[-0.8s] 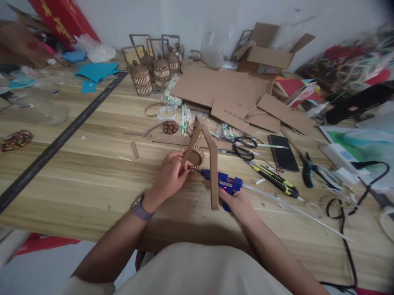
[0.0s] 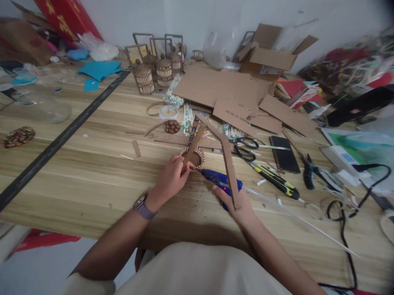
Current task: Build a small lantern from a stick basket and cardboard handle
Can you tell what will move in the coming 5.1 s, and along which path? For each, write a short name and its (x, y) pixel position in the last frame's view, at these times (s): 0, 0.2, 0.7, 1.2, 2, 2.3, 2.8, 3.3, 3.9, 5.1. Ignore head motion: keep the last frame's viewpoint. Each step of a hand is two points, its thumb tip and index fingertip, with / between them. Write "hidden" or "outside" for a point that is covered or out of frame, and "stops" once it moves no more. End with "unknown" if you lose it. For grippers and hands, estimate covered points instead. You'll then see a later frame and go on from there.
bent cardboard handle strip: (220, 138) (221, 138) (219, 134) (218, 132) (213, 129) (209, 125) (207, 122) (206, 122) (203, 120) (198, 116)
left hand: (187, 167)/(188, 170) (187, 167)/(187, 171) (187, 168)/(187, 171) (187, 168)/(185, 172) (187, 168)/(185, 171) (186, 168)/(182, 170) (186, 168)/(182, 169) stops

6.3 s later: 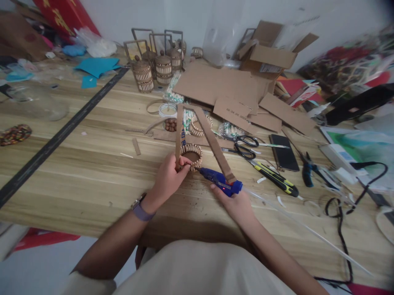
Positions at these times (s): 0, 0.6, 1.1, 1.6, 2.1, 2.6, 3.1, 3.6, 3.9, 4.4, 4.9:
blue hot glue gun: (222, 181) (224, 180) (223, 181) (239, 175) (243, 200) stops
bent cardboard handle strip: (199, 114) (200, 114) (201, 114) (217, 139) (215, 147) (219, 145) (223, 146) (223, 146) (221, 145) stops
left hand: (187, 165)/(182, 166) (187, 164)/(181, 166) (187, 164)/(181, 166) (188, 167)/(183, 166) (189, 207)/(184, 226) (187, 177)/(188, 167) (190, 174)/(192, 169) (195, 174)/(192, 171) (195, 172)/(191, 171) stops
right hand: (211, 184)/(209, 180) (212, 182)/(211, 178) (212, 182)/(211, 179) (226, 175)/(227, 183) (229, 187)/(227, 185) (215, 171)/(215, 171) (202, 165)/(195, 167) (201, 164)/(193, 167) (199, 164)/(189, 162) (197, 164)/(190, 163) (197, 163)/(191, 164)

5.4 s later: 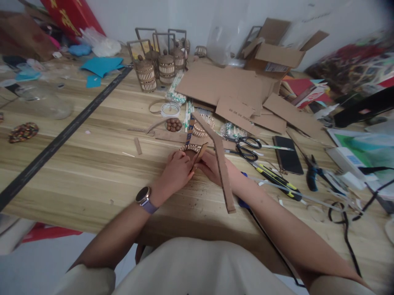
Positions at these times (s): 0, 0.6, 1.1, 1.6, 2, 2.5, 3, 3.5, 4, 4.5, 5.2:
bent cardboard handle strip: (219, 145) (218, 145) (223, 153) (221, 153) (220, 152) (213, 158) (207, 148) (207, 147) (205, 141) (204, 145) (200, 145)
small round stick basket: (191, 153) (192, 153) (192, 157) (195, 155) (199, 162) (206, 176) stops
left hand: (195, 171)/(192, 168) (195, 171)/(194, 168) (198, 177)/(194, 173) (196, 175)/(194, 171) (211, 160)/(218, 158) (212, 157)/(218, 159) (208, 161)/(217, 157) (209, 163)/(218, 161) (226, 157)/(233, 158) (226, 153)/(226, 151) (224, 151)/(225, 151)
right hand: (198, 164)/(191, 165) (197, 165)/(190, 164) (201, 170)/(194, 171) (201, 169)/(193, 169) (200, 170)/(194, 170) (210, 179)/(219, 192) (203, 170)/(209, 173) (204, 168)/(204, 166) (221, 163)/(223, 170) (222, 157)/(224, 165) (219, 158)/(218, 164)

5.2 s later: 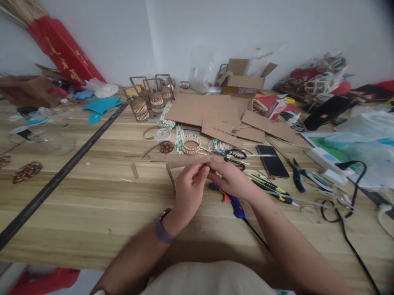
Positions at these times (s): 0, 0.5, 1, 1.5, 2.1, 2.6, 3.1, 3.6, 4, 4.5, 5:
black-handled scissors: (237, 157) (237, 157) (237, 157) (237, 157) (237, 157) (235, 158) (233, 158) (249, 168) (252, 218) (237, 214) (231, 211)
right hand: (205, 172)/(205, 177) (206, 173)/(205, 177) (203, 174)/(196, 172) (208, 179)/(202, 174) (246, 166)/(242, 167) (236, 164)/(230, 160) (236, 162)/(229, 154) (241, 171)/(234, 159) (240, 218)/(220, 201) (222, 208)/(208, 199) (215, 203)/(204, 197)

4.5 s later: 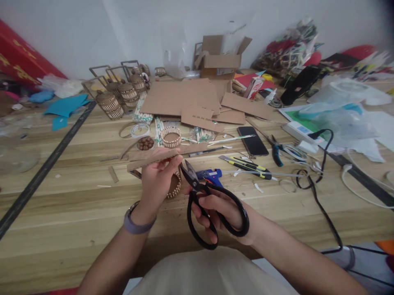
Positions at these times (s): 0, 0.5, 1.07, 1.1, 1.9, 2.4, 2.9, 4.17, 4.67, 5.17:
black-handled scissors: (211, 205) (205, 203) (203, 198) (203, 198) (203, 200) (208, 194) (207, 151) (210, 149) stops
right hand: (196, 201)/(184, 193) (189, 198)/(182, 191) (187, 173)/(176, 186) (187, 173)/(176, 187) (189, 170)/(182, 191) (192, 166)/(186, 184) (209, 152)/(205, 145) (189, 164)/(182, 161) unknown

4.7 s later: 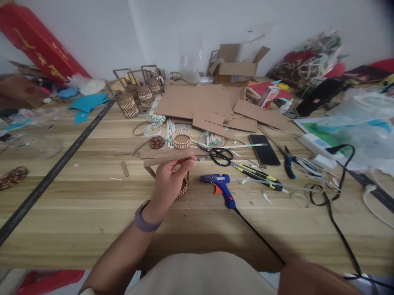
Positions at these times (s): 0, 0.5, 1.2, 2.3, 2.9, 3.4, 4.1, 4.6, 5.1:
blue hot glue gun: (220, 184) (220, 184) (231, 173) (231, 169) (227, 166) (227, 166) (225, 167) stops
bent cardboard handle strip: (168, 158) (168, 156) (167, 158) (171, 149) (171, 147) stops

